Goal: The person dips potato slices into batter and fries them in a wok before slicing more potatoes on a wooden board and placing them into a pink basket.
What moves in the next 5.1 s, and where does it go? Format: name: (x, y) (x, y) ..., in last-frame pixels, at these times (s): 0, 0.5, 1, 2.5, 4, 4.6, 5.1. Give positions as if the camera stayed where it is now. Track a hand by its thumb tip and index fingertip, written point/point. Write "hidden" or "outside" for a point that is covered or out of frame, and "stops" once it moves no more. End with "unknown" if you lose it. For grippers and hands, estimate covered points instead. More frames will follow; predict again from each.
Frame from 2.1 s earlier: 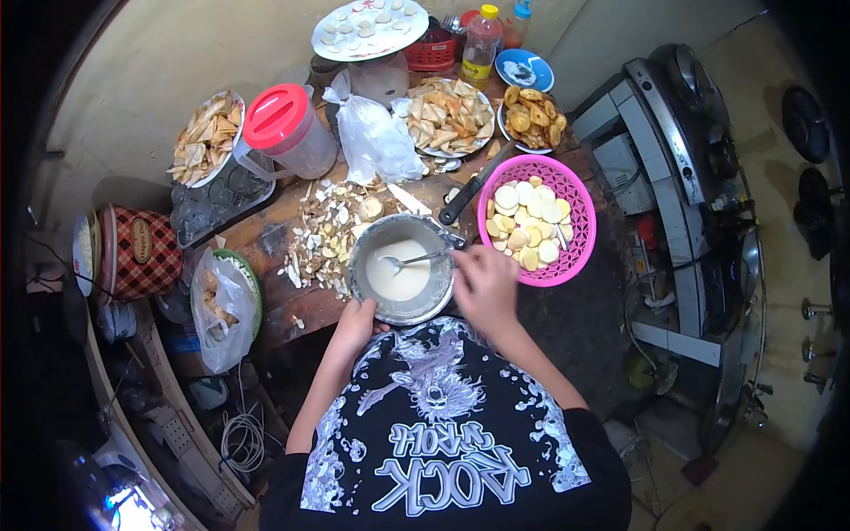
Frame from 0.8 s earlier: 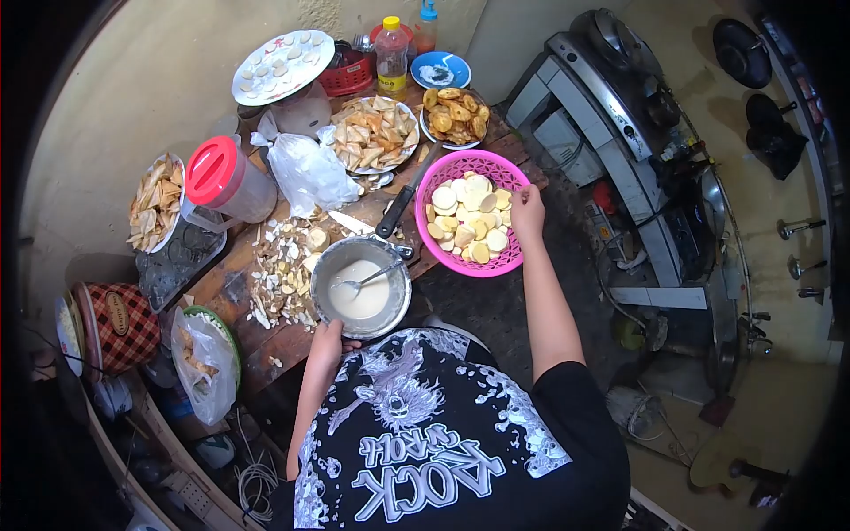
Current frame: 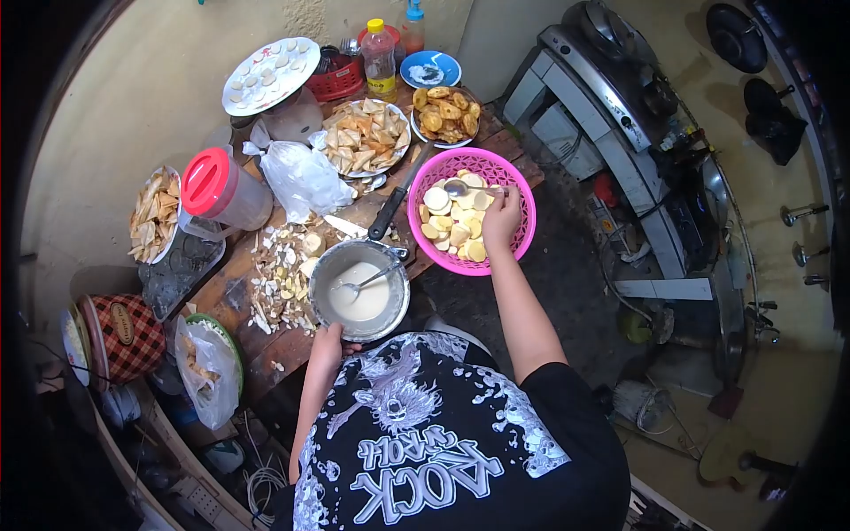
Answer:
metal spoon: (470, 189) (463, 204) (465, 209) (522, 192) (495, 211) (505, 204) (493, 192)
pale round potato slice: (436, 198) (436, 198) (436, 204) (357, 293) stops
yellow round potato slice: hidden hidden hidden hidden (462, 204) (354, 303) (354, 303)
right hand: (502, 190)/(502, 191) (492, 199)/(492, 201) (490, 207)/(488, 210) (539, 194)/(540, 196) (529, 210)/(523, 214) (534, 209)/(533, 213) (523, 190)/(521, 195)

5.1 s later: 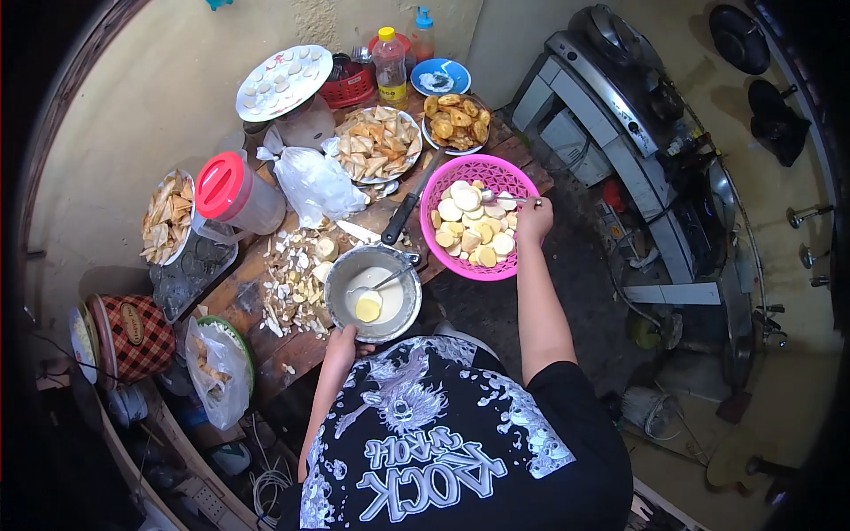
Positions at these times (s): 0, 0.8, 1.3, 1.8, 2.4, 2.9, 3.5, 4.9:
metal spoon: (503, 198) (487, 213) (470, 237) (493, 246) (486, 247) (496, 249) (495, 249) (497, 239)
yellow round potato slice: hidden hidden hidden hidden hidden (464, 255) (463, 246) (378, 311)
right hand: (533, 197)/(531, 201) (512, 212)/(510, 214) (503, 240)/(502, 240) (523, 245)/(523, 245) (513, 247)/(512, 248) (520, 245)/(517, 249) (525, 243)/(520, 246) (523, 232)/(516, 232)

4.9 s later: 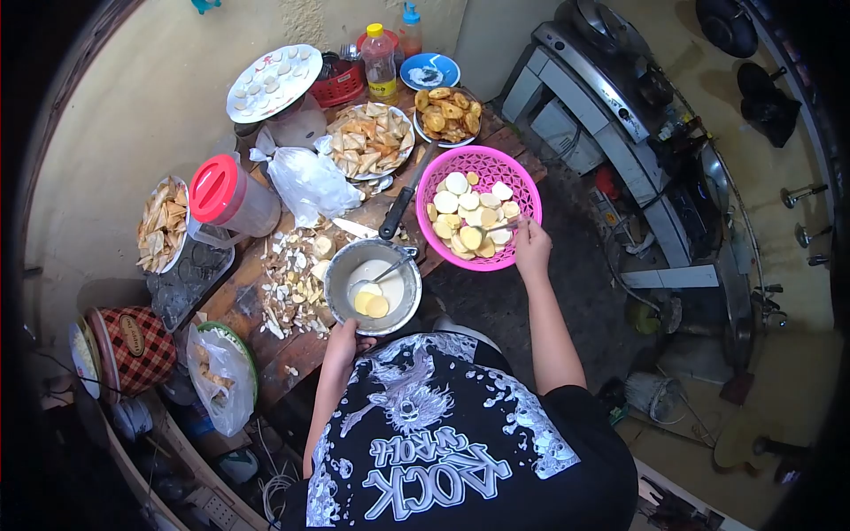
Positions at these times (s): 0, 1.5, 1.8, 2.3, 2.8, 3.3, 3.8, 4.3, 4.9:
metal batter bowl: (373, 287) (374, 286) (374, 287) (374, 287) (374, 286) (375, 287) (376, 286) (398, 312) (615, 324)
metal spoon: (381, 275) (381, 275) (381, 275) (381, 275) (381, 275) (381, 275) (381, 275) (381, 275) (589, 330)
metal spoon: (494, 228) (490, 221) (476, 233) (479, 240) (483, 236) (473, 241) (425, 269) (469, 237) (548, 259)
angular yellow potato slice: hidden hidden hidden (450, 236) (450, 236) (445, 233) (390, 278) (573, 248) (573, 248)
left hand: (353, 321)/(363, 321) (356, 320)/(366, 321) (357, 321)/(366, 321) (356, 321)/(366, 321) (355, 321)/(364, 320) (354, 320)/(363, 319) (355, 319)/(365, 318) (365, 338)/(376, 334) (593, 336)/(592, 340)
right hand: (520, 220)/(513, 221) (501, 234)/(500, 229) (488, 243)/(487, 238) (510, 240)/(498, 242) (512, 243)/(502, 243) (505, 236)/(492, 238) (458, 255)/(445, 262) (457, 287)/(462, 268) (630, 357)/(627, 349)

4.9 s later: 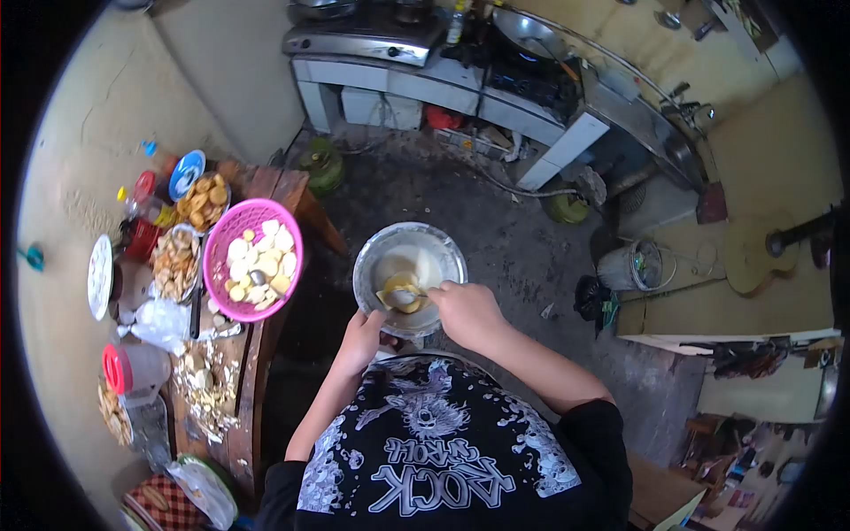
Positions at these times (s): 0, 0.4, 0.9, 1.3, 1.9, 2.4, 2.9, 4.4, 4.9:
metal batter bowl: (410, 279) (503, 178) (530, 89) (537, 64) (539, 54) (526, 44) (519, 42) stops
metal spoon: (414, 295) (492, 207) (515, 69) stops
metal spatula with wooden handle: hidden hidden (576, 33) (562, 48) (558, 35) (581, 35) (582, 33) (601, 31) (597, 30)
left hand: (382, 311)/(395, 311) (477, 194)/(483, 203) (516, 94)/(520, 106) (534, 70)/(538, 80) (536, 59)/(539, 68) (524, 49)/(527, 58) (516, 48)/(521, 56) (513, 48)/(514, 57) (515, 42)/(517, 50)
right hand: (447, 305)/(440, 297) (535, 201)/(526, 188) (582, 86)/(585, 79) (563, 76)/(566, 75) (565, 60)/(564, 57) (599, 65)/(595, 60) (600, 59)/(597, 55) (628, 46)/(626, 48) (622, 46)/(619, 46)

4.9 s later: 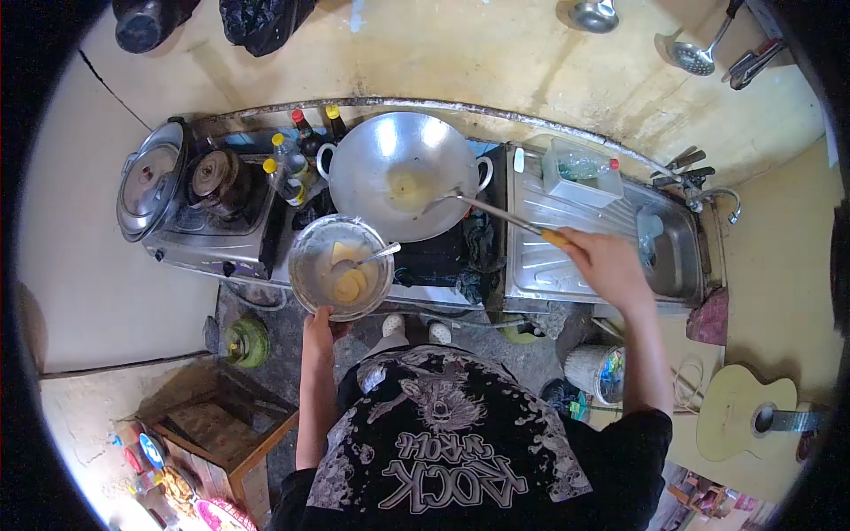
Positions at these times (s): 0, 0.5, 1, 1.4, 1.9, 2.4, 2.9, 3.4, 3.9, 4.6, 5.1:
metal batter bowl: (341, 268) (334, 273) (344, 263) (355, 256) (387, 246) (407, 238) (393, 236) (403, 235) (396, 233) stops
metal spoon: (364, 260) (364, 260) (364, 260) (364, 260) (364, 260) (403, 240) (397, 234) (400, 246) (406, 275) (407, 265) (424, 243)
metal spatula with wooden handle: (502, 215) (492, 223) (555, 252) (518, 251) (508, 232) stops
left hand: (326, 305)/(340, 308) (321, 309)/(336, 313) (327, 298)/(344, 304) (336, 291)/(348, 297) (365, 282)/(378, 286) (383, 274)/(390, 269) (369, 271)/(372, 263) (375, 270)/(380, 259) (369, 275)/(372, 264) stops
right hand: (570, 249)/(567, 234) (557, 247)/(556, 236) (617, 301)/(622, 294) (565, 294)/(571, 286) (545, 239)/(553, 232) (430, 241)/(422, 235) (411, 242)/(402, 228) (427, 256)/(417, 252) (423, 284)/(417, 281) (440, 270)/(431, 270) (453, 240)/(441, 246)

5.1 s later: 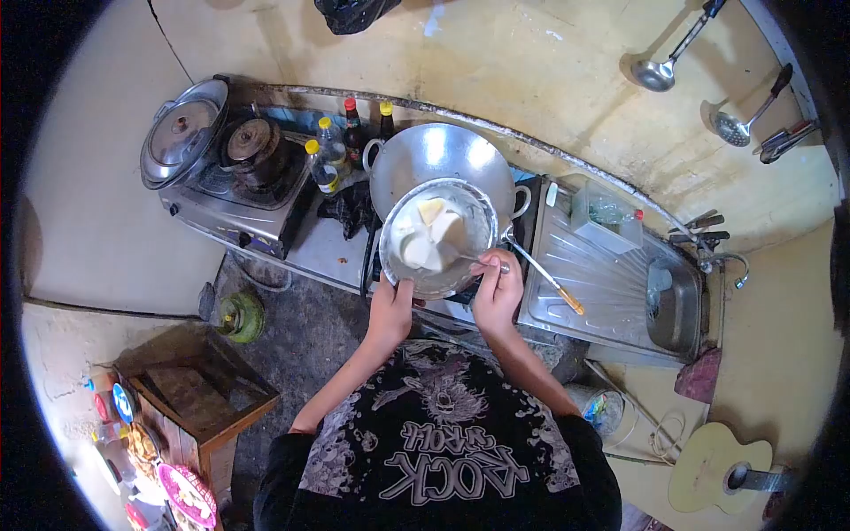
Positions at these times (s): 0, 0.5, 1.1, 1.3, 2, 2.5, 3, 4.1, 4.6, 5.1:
metal batter bowl: (438, 238) (436, 238) (429, 242) (430, 244) (425, 236) (405, 175) (371, 171) (423, 206) (438, 224) (445, 228)
metal spoon: (462, 256) (456, 260) (446, 262) (445, 259) (443, 258) (464, 157) (473, 169) (467, 183) (481, 228) (478, 243)
yellow round potato slice: (417, 252) (417, 252) (403, 266) (404, 266) (410, 260) (439, 155) (457, 170) hidden hidden hidden
left hand: (407, 277)/(407, 264) (404, 276)/(404, 262) (399, 277)/(400, 263) (399, 277)/(401, 265) (395, 269)/(397, 258) (388, 205)/(400, 211) (353, 203)/(373, 210) (397, 232)/(405, 235) (410, 261)/(412, 250) (416, 263)/(415, 252)
right hand: (497, 259)/(484, 262) (494, 264)/(482, 262) (500, 249)/(485, 250) (493, 250)/(478, 251) (486, 247)/(473, 251) (517, 165)/(505, 168) (502, 170)/(495, 172) (490, 205)/(484, 204) (508, 242)/(500, 239) (513, 249)/(500, 248)

